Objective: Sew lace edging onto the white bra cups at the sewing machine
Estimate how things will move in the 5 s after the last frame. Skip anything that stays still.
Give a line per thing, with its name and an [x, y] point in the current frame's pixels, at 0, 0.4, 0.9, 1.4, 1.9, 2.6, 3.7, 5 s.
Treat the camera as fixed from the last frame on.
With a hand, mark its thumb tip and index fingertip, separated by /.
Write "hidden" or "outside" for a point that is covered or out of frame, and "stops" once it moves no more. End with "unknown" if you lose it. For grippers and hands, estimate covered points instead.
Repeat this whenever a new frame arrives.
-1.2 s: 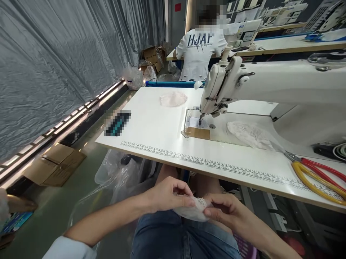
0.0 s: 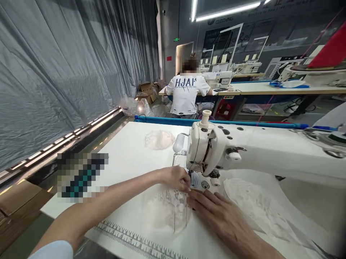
white lace bra cup: [167, 209] [177, 199] [178, 184] [173, 176] [176, 173] [169, 168] [159, 234] outside
left hand: [189, 192]/[187, 193] [184, 179]/[185, 183] [187, 184]/[183, 183] [182, 183]/[185, 189] [181, 187]/[182, 195] [180, 177]/[182, 181] [124, 211]/[146, 212] outside
right hand: [205, 206]/[189, 201] [202, 212]/[189, 200] [200, 202]/[191, 191] [198, 203]/[190, 191] [198, 208]/[190, 197] [196, 205]/[189, 192] outside/[158, 253] unknown

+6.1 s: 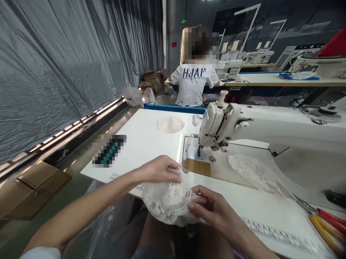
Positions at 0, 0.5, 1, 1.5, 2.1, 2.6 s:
white lace bra cup: [169, 201] [174, 172] [178, 161] [177, 158] [177, 158] [180, 152]
left hand: [184, 183]/[178, 183] [191, 162]/[187, 158] [194, 151]/[194, 153] [194, 160]/[196, 161] [193, 160]/[197, 160] [196, 153]/[196, 155]
right hand: [188, 200]/[191, 202] [207, 172]/[194, 167] [205, 171]/[197, 163] [211, 171]/[200, 168] [210, 174]/[199, 169] [214, 170]/[200, 162]

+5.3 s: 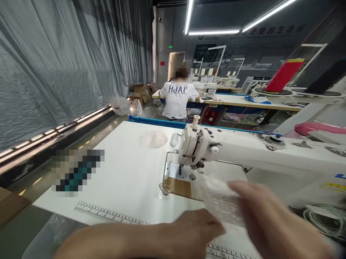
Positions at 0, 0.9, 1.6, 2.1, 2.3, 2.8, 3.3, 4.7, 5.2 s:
white lace bra cup: [223, 201] [234, 203] stops
white lace bra cup: hidden [169, 218] [178, 206] [182, 202] [182, 199] [180, 174] stops
left hand: [198, 238]/[215, 235] [166, 199]/[167, 194] [173, 191]/[184, 178] [180, 196]/[182, 194] [177, 188]/[182, 190] [179, 177]/[179, 179] [176, 176]/[180, 180] [179, 181]/[181, 185] [178, 178]/[180, 184]
right hand: [225, 205]/[208, 188] [172, 196]/[174, 196] [182, 182]/[189, 194] [189, 188]/[185, 188] [187, 196]/[186, 190] [186, 185]/[185, 178] [190, 185]/[184, 182] [191, 188]/[184, 190] [191, 183]/[185, 189]

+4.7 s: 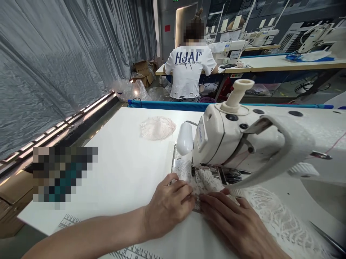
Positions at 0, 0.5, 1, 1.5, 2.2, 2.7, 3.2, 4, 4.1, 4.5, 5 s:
white lace bra cup: [196, 183] [196, 182] [196, 182] [196, 179] [194, 176] [192, 173] [189, 166] [154, 218] [153, 220] [154, 224] [156, 221]
left hand: [191, 193]/[194, 199] [190, 187]/[192, 196] [191, 189]/[194, 194] [191, 191]/[195, 194] [188, 184]/[192, 187] [186, 183]/[192, 184] [182, 166]/[183, 172] [166, 213]/[180, 219] [176, 209]/[195, 209] [177, 197]/[174, 196] [175, 184]/[170, 187]
right hand: [212, 210]/[200, 207] [211, 200]/[201, 203] [213, 203]/[203, 205] [204, 204]/[201, 200] [200, 213]/[199, 190] [202, 209]/[200, 188] [203, 197]/[203, 180] [205, 242]/[187, 231] [206, 255]/[187, 236] [210, 252]/[189, 233] [200, 222]/[186, 215]

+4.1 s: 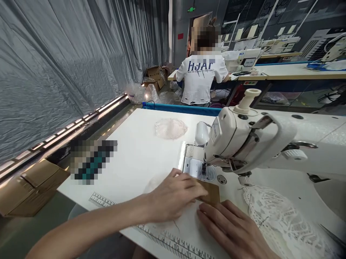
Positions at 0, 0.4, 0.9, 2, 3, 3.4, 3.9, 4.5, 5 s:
white lace bra cup: [169, 203] [170, 206] [170, 206] [176, 177] [183, 162] [183, 160] [183, 155] [160, 200] outside
left hand: [190, 197]/[206, 198] [190, 187]/[187, 187] [187, 178]/[182, 180] [192, 174]/[197, 178] [200, 180]/[201, 185] [198, 177]/[199, 185] [196, 172]/[198, 169] [151, 233]/[152, 228] outside
right hand: [218, 228]/[200, 217] [220, 229]/[201, 216] [211, 209]/[197, 204] [206, 203]/[199, 192] [206, 210]/[204, 189] [206, 207]/[204, 188] [207, 202]/[205, 187] [165, 218]/[168, 227] unknown

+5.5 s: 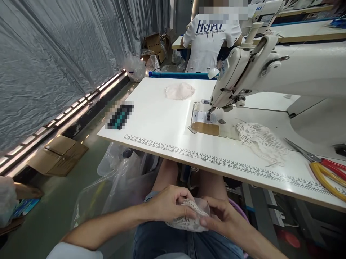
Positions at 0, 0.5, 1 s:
white lace bra cup: [189, 216] [192, 208] [196, 212]
left hand: [200, 218]/[193, 210] [199, 209]/[190, 210] [203, 213]/[196, 213]
right hand: [200, 222]/[203, 222] [200, 206]/[197, 196] [198, 207]/[200, 208]

